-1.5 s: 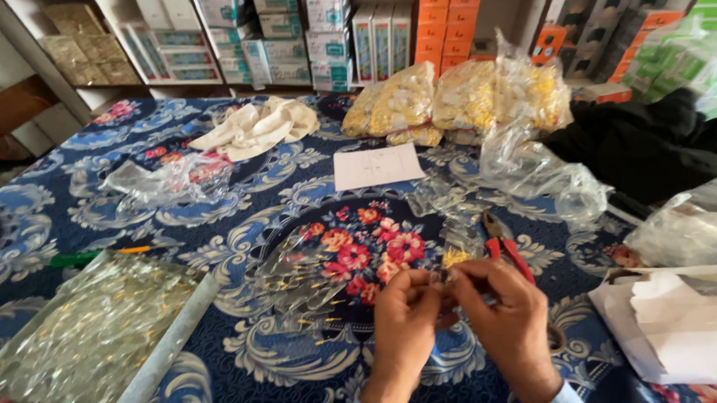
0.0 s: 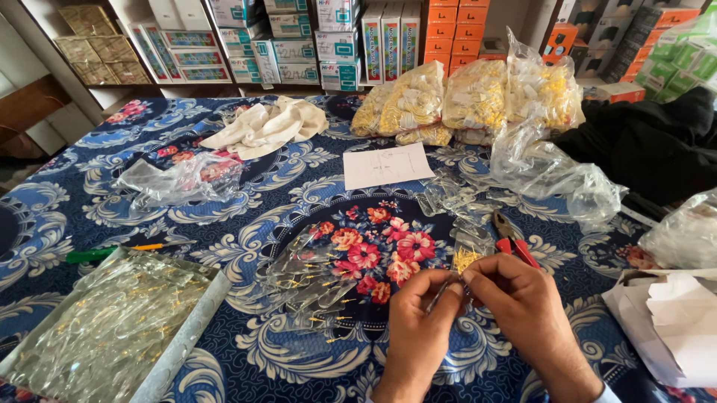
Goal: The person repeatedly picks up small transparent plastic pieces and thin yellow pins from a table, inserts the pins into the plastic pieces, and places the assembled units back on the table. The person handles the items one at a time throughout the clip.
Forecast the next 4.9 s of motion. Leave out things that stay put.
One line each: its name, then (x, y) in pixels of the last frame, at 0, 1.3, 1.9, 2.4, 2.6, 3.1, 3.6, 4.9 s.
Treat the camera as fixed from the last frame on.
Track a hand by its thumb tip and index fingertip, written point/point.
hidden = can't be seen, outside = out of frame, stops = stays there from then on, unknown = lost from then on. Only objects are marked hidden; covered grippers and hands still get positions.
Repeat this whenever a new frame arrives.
clear plastic drop piece: (444, 292) (440, 291) (444, 293) (437, 298) (396, 281) (300, 267) hidden hidden
left hand: (457, 287)/(460, 282) (459, 291)/(457, 285) (459, 298)/(456, 294) (449, 301)/(447, 301) (414, 265)/(410, 263) (304, 279)/(301, 261) (450, 290)/(439, 292) (437, 303)/(437, 292)
right hand: (473, 276)/(470, 278) (470, 281)/(467, 280) (472, 288)/(469, 288) (467, 293)/(464, 288) (465, 279)/(457, 278) (489, 281)/(490, 270) (470, 279)/(486, 286) (478, 297)/(483, 288)

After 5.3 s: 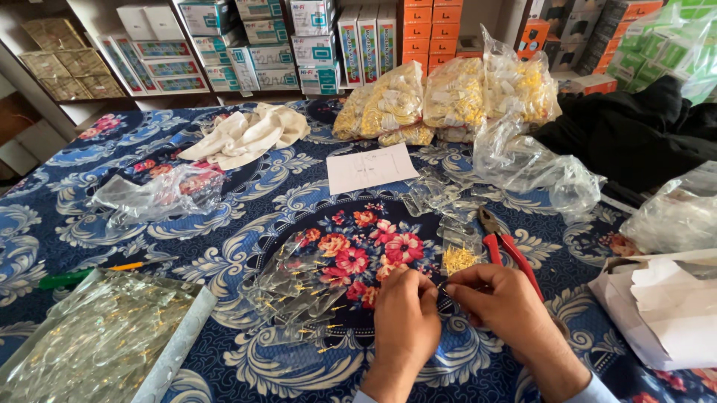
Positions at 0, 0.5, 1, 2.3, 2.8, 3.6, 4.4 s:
clear plastic drop piece: hidden hidden hidden hidden (415, 233) (434, 277) (437, 277)
thin yellow pin: (444, 288) (449, 287) (447, 287) (500, 247) (477, 246) (444, 273) (448, 271)
left hand: (432, 290)/(426, 291) (442, 292)/(437, 295) (446, 291)/(445, 296) (448, 233)/(456, 231) (426, 241)/(415, 238) (438, 278)/(442, 278) (446, 279)/(448, 274)
right hand: (451, 288)/(451, 288) (456, 279)/(455, 284) (456, 285)/(461, 283) (511, 248)/(508, 249) (490, 249)/(484, 244) (454, 278)/(457, 269) (455, 276)/(459, 268)

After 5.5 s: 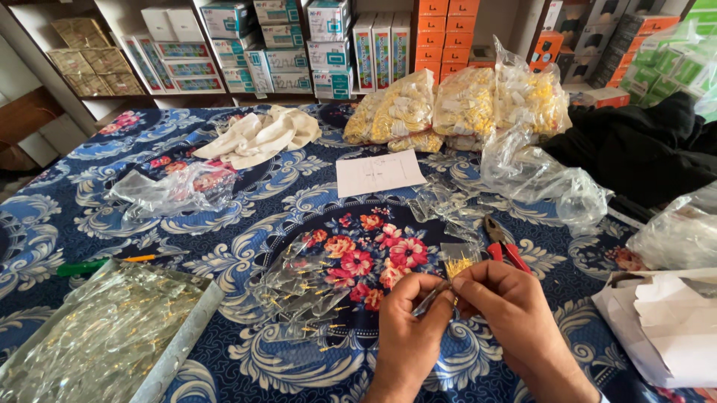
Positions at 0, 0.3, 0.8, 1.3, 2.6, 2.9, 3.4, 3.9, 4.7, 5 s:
thin yellow pin: hidden hidden hidden hidden hidden (436, 290) (447, 282) (449, 282) (450, 283) (477, 270)
left hand: (450, 294)/(450, 292) (452, 292)/(451, 290) (453, 303)/(447, 298) (435, 296)/(435, 297) (436, 301)/(431, 300) (432, 288)/(436, 297) (440, 283)/(442, 290) (444, 286)/(443, 290) (444, 287)/(447, 288) (438, 277)/(445, 272)
right hand: (462, 280)/(456, 285) (467, 280)/(460, 283) (466, 291)/(463, 297) (452, 294)/(447, 300) (452, 299)/(450, 291) (450, 296)/(444, 286) (462, 282)/(452, 284) (464, 279)/(455, 288) (463, 281)/(454, 286) (494, 268)/(485, 269)

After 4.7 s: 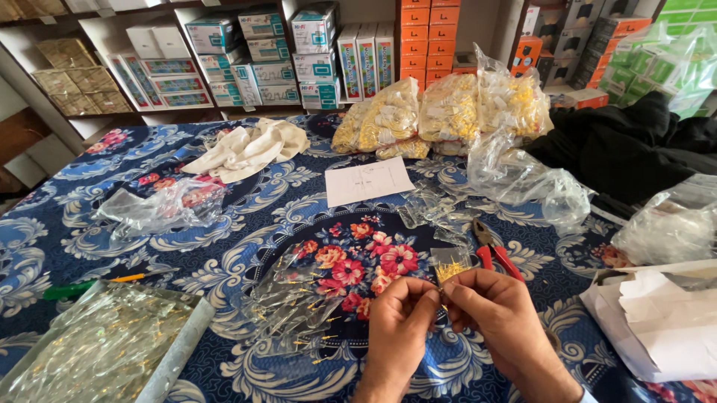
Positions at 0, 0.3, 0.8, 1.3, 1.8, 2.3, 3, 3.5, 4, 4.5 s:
clear plastic drop piece: hidden hidden hidden (429, 206) (403, 297) (423, 288) (429, 282) (431, 284) (428, 292) (421, 299)
thin yellow pin: (441, 289) (468, 274) (508, 258) (493, 257) (448, 279) (443, 278) (436, 280) (438, 282) stops
left hand: (436, 293)/(439, 294) (429, 283)/(436, 278) (454, 225)/(452, 228) (425, 223)/(420, 220) (417, 289)/(406, 278) (429, 289)/(435, 282) (431, 288)/(439, 283) (432, 288)/(439, 286) (441, 290)/(445, 283) (436, 296)/(438, 288)
right hand: (454, 286)/(446, 292) (484, 272)/(476, 273) (521, 256)/(514, 259) (506, 257)/(500, 262) (460, 275)/(447, 279) (453, 283)/(453, 275) (445, 289)/(446, 278) (445, 288)/(450, 281) (453, 280)/(449, 280) (452, 284)/(448, 284)

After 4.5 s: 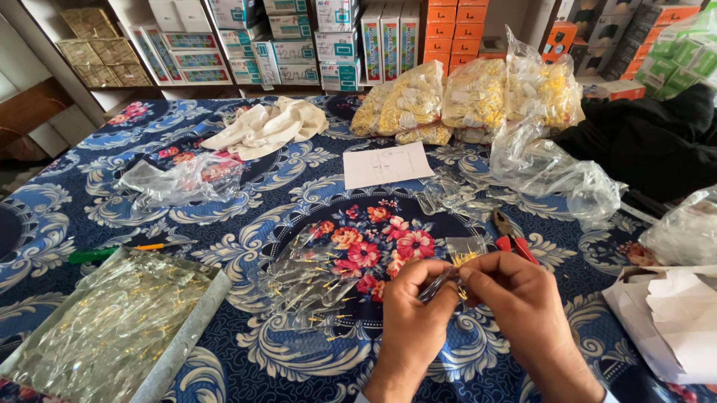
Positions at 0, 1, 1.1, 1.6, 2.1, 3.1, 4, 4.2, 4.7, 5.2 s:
clear plastic drop piece: (437, 285) (435, 294) (432, 292) (296, 268) hidden hidden hidden hidden hidden hidden
thin yellow pin: hidden hidden hidden hidden hidden (449, 299) (459, 277) (456, 277) (468, 275) (492, 257)
left hand: (453, 284)/(455, 275) (451, 292)/(448, 295) (451, 290)/(448, 294) (293, 271)/(291, 269) (362, 256)/(358, 256) (431, 295)/(428, 296) (461, 284)/(459, 287) (454, 288)/(455, 288) (456, 285)/(462, 287) (422, 212)/(423, 215)
right hand: (469, 273)/(465, 272) (462, 283)/(458, 286) (459, 280)/(455, 283) (459, 294)/(465, 288) (441, 306)/(446, 293) (456, 297)/(455, 291) (467, 274)/(460, 280) (464, 277)/(458, 282) (478, 271)/(470, 278) (504, 257)/(495, 260)

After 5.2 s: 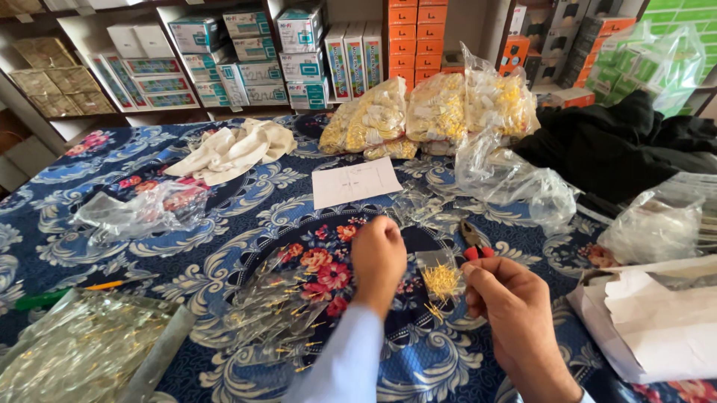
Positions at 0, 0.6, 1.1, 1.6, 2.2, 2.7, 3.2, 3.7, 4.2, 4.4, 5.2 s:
clear plastic drop piece: hidden hidden (404, 246) (418, 287) (422, 289) (426, 289) (422, 304) (421, 304) (414, 312) (411, 313) (405, 315)
thin yellow pin: (460, 269) (461, 271) (449, 271) (436, 282) (435, 282) (434, 284) (437, 289) (438, 289) (439, 293) (435, 298) (430, 302)
left hand: (393, 227)/(394, 230) (392, 232)/(400, 223) (417, 255)/(408, 244) (424, 290)/(428, 285) (428, 295)/(433, 289) (433, 297)/(436, 287) (431, 307)/(435, 294) (435, 301)/(434, 294) (437, 308)/(433, 303) (434, 310)/(431, 309) (425, 309)/(423, 310)
right hand: (472, 268)/(465, 271) (472, 274)/(465, 277) (462, 273)/(455, 269) (444, 285)/(446, 275) (445, 286)/(447, 276) (441, 286)/(446, 277) (445, 287)/(442, 285) (446, 291)/(444, 286) (450, 292)/(445, 293) (449, 299)/(443, 302) (442, 302)/(438, 304)

